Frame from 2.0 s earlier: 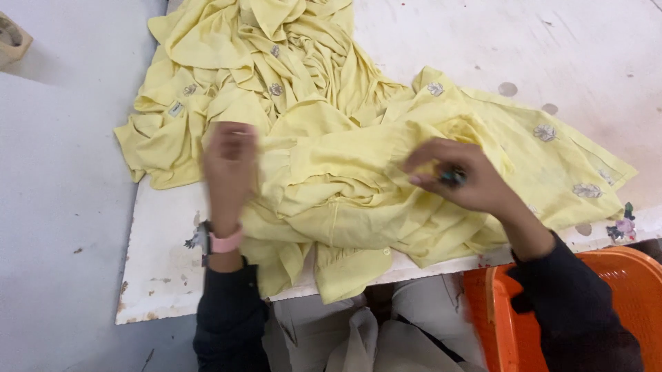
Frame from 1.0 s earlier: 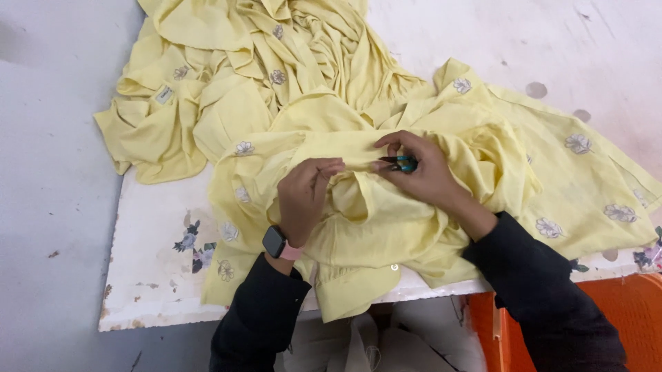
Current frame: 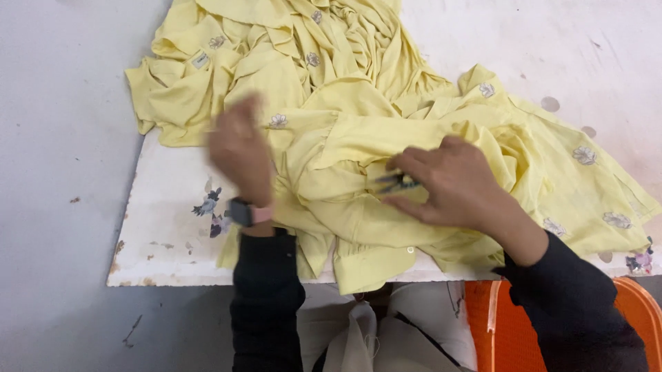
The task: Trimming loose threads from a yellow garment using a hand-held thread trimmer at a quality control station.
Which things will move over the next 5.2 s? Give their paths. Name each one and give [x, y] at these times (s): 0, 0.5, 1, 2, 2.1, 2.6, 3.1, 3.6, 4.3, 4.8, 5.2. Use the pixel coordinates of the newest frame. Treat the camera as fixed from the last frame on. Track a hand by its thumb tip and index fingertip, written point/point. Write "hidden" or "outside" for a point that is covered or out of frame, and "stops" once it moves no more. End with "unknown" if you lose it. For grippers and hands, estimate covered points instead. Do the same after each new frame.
yellow blouse with embroidered flowers: [434, 181] [435, 181] [452, 184] [450, 186] [451, 186] [469, 192] [464, 192] [463, 183] [460, 172] stops
teal and black thread snips: [398, 182] [417, 241] [420, 239] [466, 255] [464, 284] [447, 287] [479, 253] [426, 132] [424, 138] [414, 143] [419, 145]
left hand: [251, 103]/[249, 107] [393, 217]/[387, 208] [390, 237]/[395, 239] [386, 250]/[379, 222] [393, 254]/[386, 223] [407, 267]/[394, 215] [380, 230]/[383, 212] [396, 140]/[349, 124] [394, 145]/[367, 149] [394, 151]/[367, 156] [388, 151]/[367, 151]
right hand: [387, 201]/[393, 170] [418, 230]/[404, 225] [431, 225]/[416, 217] [434, 240]/[443, 237] [437, 257]/[438, 251] [421, 262]/[419, 244] [445, 235]/[442, 231] [417, 135]/[415, 121] [400, 148]/[410, 124] [400, 148]/[403, 133] [402, 148]/[406, 135]

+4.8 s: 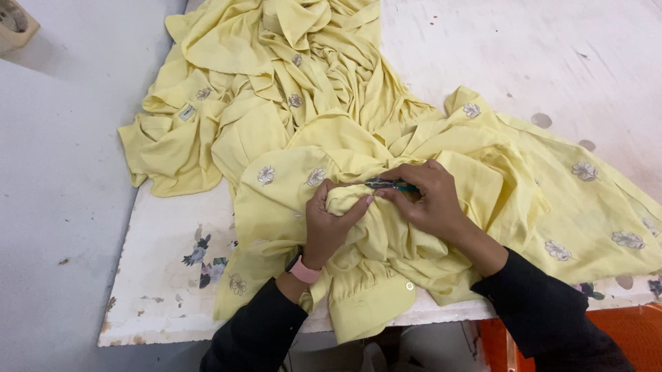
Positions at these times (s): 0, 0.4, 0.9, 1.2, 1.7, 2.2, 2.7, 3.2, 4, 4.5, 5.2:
yellow blouse with embroidered flowers: [440, 217] [438, 220] [440, 211] [438, 216] [443, 213] [440, 211] [440, 209] [436, 213] [432, 217] [417, 210] [431, 227]
teal and black thread snips: [391, 185] [395, 187] [392, 206] [390, 190] [378, 193] [374, 190] [375, 192] [375, 195] [407, 209] [380, 224] [427, 299]
left hand: [371, 195]/[345, 200] [365, 195]/[344, 196] [369, 203]/[348, 201] [368, 192]/[342, 195] [369, 197]/[346, 195] [368, 196]/[346, 196] [362, 194]/[341, 190] [365, 199]/[344, 193] [362, 217]/[359, 232] [368, 220]/[363, 236] [381, 280]/[379, 278]
right hand: [377, 191]/[379, 176] [378, 191]/[381, 178] [377, 196]/[366, 197] [373, 198]/[376, 178] [369, 197]/[371, 184] [370, 192]/[370, 183] [370, 196]/[370, 184] [373, 197]/[370, 188] [390, 220]/[394, 193] [395, 223]/[387, 217] [433, 275]/[419, 269]

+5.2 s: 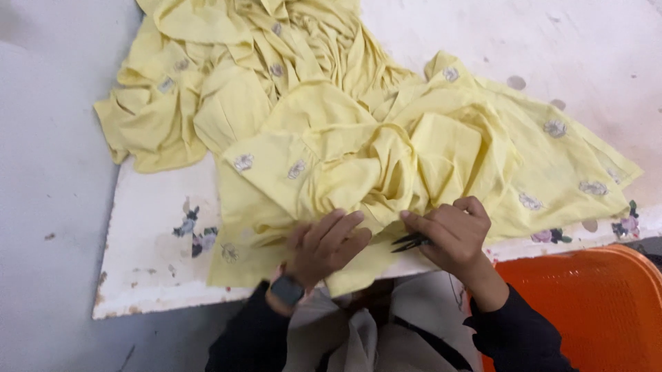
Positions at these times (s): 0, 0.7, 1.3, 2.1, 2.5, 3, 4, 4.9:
yellow blouse with embroidered flowers: [414, 176] [434, 193] [422, 191] [428, 194] [423, 200] [401, 61] [447, 127] [448, 125]
teal and black thread snips: [412, 242] [433, 310] [415, 277] [387, 257] [429, 184] outside [392, 146] [384, 141]
left hand: [368, 231]/[367, 228] [382, 286]/[384, 268] [380, 283]/[357, 251] [347, 325]/[343, 335] [289, 258]/[274, 252] outside [350, 160]/[345, 141] [361, 153]/[364, 149]
right hand: [416, 220]/[404, 216] [423, 276]/[407, 276] [416, 278]/[419, 267] [374, 262]/[367, 222] [415, 198]/[430, 151] outside [367, 153]/[364, 142] [364, 154]/[368, 136]

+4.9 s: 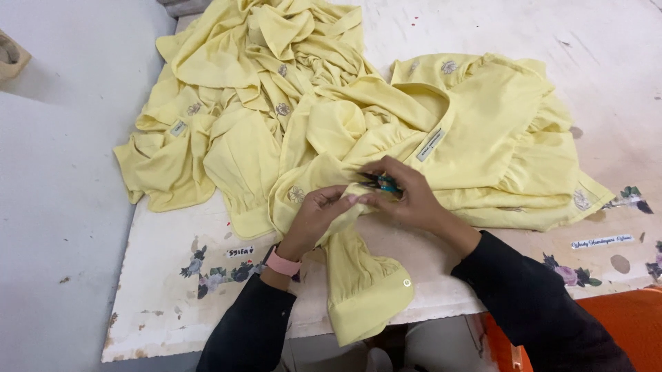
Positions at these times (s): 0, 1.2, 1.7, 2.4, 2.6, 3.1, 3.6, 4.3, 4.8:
yellow blouse with embroidered flowers: [445, 165] [463, 166] [451, 158] [443, 163] [442, 162] [445, 161] [447, 162] stops
teal and black thread snips: [380, 182] [412, 184] [428, 163] [395, 189] [395, 189] [399, 179] [398, 182] [396, 185] [410, 169]
left hand: [357, 195]/[361, 189] [349, 206]/[352, 199] [309, 171]/[312, 169] [363, 200]/[342, 183] [356, 194]/[350, 192] [313, 178]/[316, 184] [341, 189]/[343, 194] [351, 202]/[345, 203] [319, 196]/[327, 201]
right hand: [360, 195]/[363, 178] [391, 188]/[389, 160] [399, 157]/[397, 157] [373, 183]/[368, 183] [371, 185]/[368, 184] [375, 174]/[374, 176] [376, 176]/[374, 179] [374, 181]/[372, 181] [382, 163]/[384, 168]

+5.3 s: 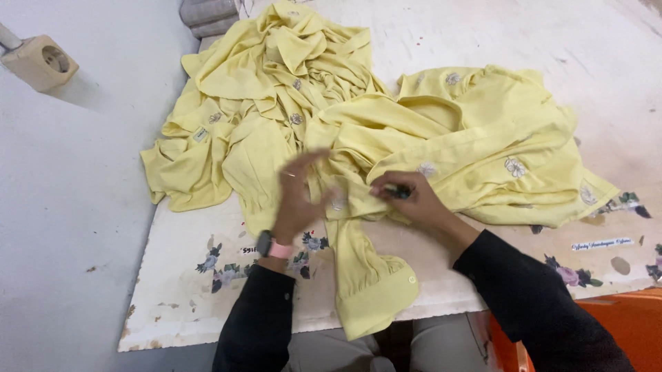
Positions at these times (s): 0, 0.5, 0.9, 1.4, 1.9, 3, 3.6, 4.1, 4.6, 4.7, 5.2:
teal and black thread snips: [398, 191] [425, 167] [386, 176] [381, 188] [382, 188] [399, 177] [375, 182] [368, 182] [367, 183] [367, 183] [386, 176]
left hand: [337, 187]/[326, 163] [335, 180]/[327, 166] [351, 184]/[341, 176] [360, 192]/[351, 183] [361, 193]/[352, 184] [371, 193]/[345, 184] stops
right hand: [371, 191]/[370, 187] [400, 156]/[408, 157] [379, 185]/[378, 164] [370, 190]/[366, 180] [371, 189]/[368, 182] [380, 174]/[381, 170] [373, 184]/[373, 174] [378, 180]/[374, 178] [376, 183]/[373, 180] [375, 184]/[373, 180] [378, 179]/[379, 166]

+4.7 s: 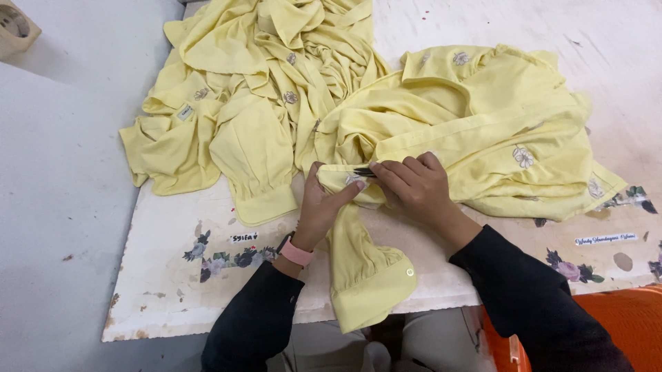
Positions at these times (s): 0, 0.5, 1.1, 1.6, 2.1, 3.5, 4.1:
yellow blouse with embroidered flowers: [455, 145] [455, 143] [455, 143] [453, 141] [453, 142] [331, 185] [380, 199]
teal and black thread snips: [367, 172] [388, 164] [423, 164] [375, 166] [367, 167] [608, 97] [499, 105]
left hand: [368, 182]/[341, 169] [365, 181]/[338, 169] [359, 179]/[332, 163] [358, 179]/[332, 162] [358, 179]/[333, 164] [137, 110]/[58, 27] [332, 154]/[318, 149]
right hand: [376, 172]/[373, 168] [379, 166]/[381, 153] [395, 155]/[396, 149] [373, 168]/[373, 156] [376, 165]/[374, 163] [564, 47]/[561, 63] [514, 116]/[512, 102]

